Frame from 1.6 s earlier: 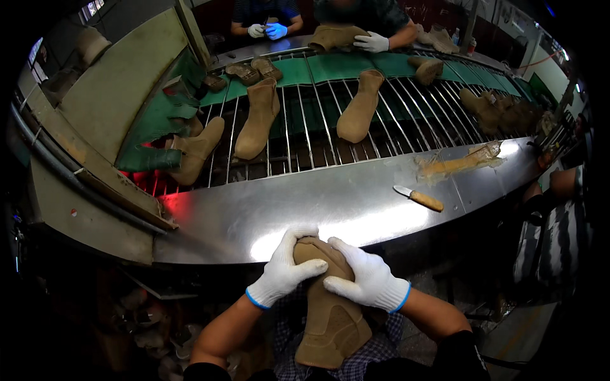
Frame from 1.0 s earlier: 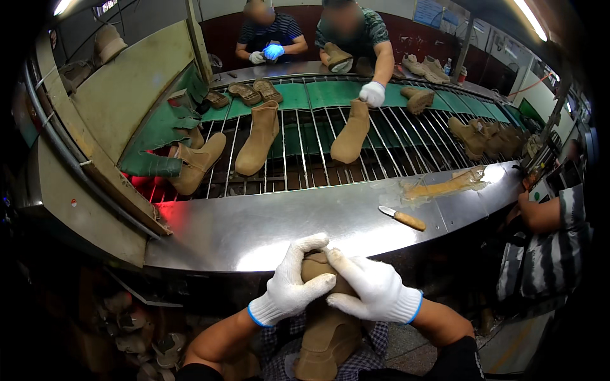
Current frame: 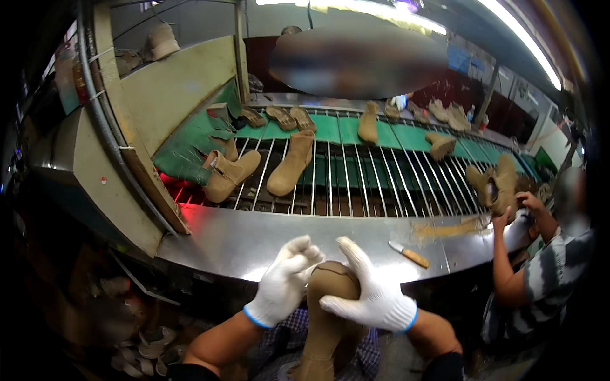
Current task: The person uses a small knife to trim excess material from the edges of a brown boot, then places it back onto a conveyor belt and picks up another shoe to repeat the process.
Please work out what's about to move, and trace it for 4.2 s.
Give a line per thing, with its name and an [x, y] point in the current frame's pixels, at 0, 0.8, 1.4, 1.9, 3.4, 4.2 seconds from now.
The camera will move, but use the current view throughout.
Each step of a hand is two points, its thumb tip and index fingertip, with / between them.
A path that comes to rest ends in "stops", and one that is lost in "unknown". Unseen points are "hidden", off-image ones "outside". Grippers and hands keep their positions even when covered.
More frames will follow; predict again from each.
brown suede boot with sole: [332, 314] [340, 258] [369, 241] [390, 248] [319, 265] [322, 260]
small wooden-handled knife: [410, 254] [410, 254] [410, 254] hidden [344, 258] [347, 247]
left hand: [302, 255]/[311, 242] [328, 291]/[320, 237] [364, 275]/[338, 232] [388, 288]/[372, 232] [311, 286]/[287, 242] [307, 274]/[299, 234]
right hand: [324, 306]/[344, 241] [362, 296]/[354, 213] [395, 260]/[387, 218] [424, 259]/[401, 236] [338, 263]/[350, 254] [346, 252]/[359, 245]

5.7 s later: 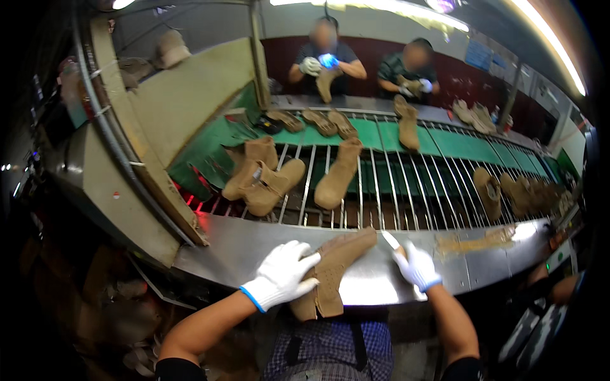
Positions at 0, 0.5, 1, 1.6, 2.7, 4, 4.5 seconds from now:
brown suede boot with sole: [330, 270] [352, 275] [346, 280] [350, 279] [352, 285] [340, 281] [334, 280]
small wooden-handled knife: [396, 246] [413, 262] [380, 272] [375, 276] [390, 270] [387, 284] [359, 275]
left hand: [315, 282]/[317, 257] [387, 259]/[401, 216] [314, 276]/[312, 240] [336, 264]/[342, 250] [366, 281]/[363, 238] [335, 245]/[341, 230] [324, 242]/[331, 237]
right hand: [395, 254]/[404, 249] [405, 269]/[415, 263] [378, 283]/[383, 272] [372, 286]/[380, 279] [387, 278]/[398, 279] [388, 295]/[396, 281] [365, 292]/[361, 271]

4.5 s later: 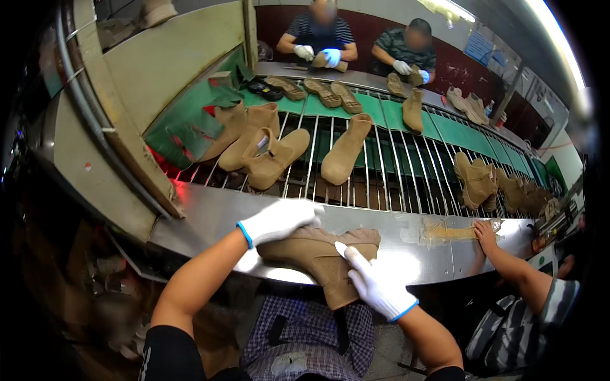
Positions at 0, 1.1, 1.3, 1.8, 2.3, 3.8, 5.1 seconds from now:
brown suede boot with sole: [322, 259] [301, 280] [330, 276] [443, 179] [433, 150] stops
small wooden-handled knife: [347, 254] [409, 254] stops
tan rubber sole: [322, 92] [322, 92] [322, 92] [322, 92] [322, 92] hidden [306, 93]
left hand: [314, 218]/[320, 212] [295, 248]/[301, 217] [266, 225]/[262, 203] [245, 232]/[239, 214] [228, 208]/[223, 198] [263, 180]/[261, 174] [265, 183]/[263, 174]
right hand: [354, 273]/[351, 250] [323, 312]/[329, 283] [375, 283]/[357, 274] [460, 171]/[479, 163] [379, 142]/[408, 100] [281, 228]/[283, 227] [314, 115]/[316, 96]

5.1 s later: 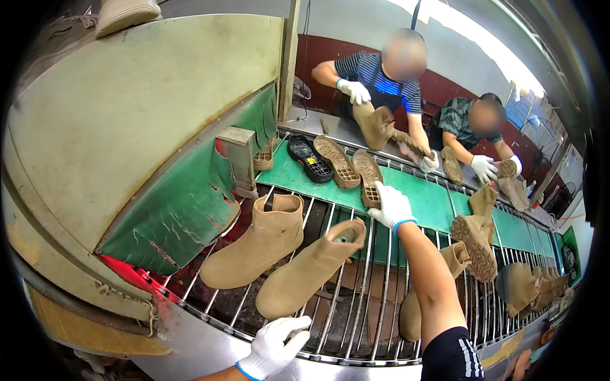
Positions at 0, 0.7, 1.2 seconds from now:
tan rubber sole: [368, 177] [373, 168] [391, 326]
tan rubber sole: [336, 161] [336, 161] [375, 333]
left hand: [308, 334]/[307, 321] [310, 335]/[309, 323] [316, 327]/[316, 308]
right hand: [373, 210]/[380, 182] [358, 197]/[360, 187] [409, 350]/[406, 343]

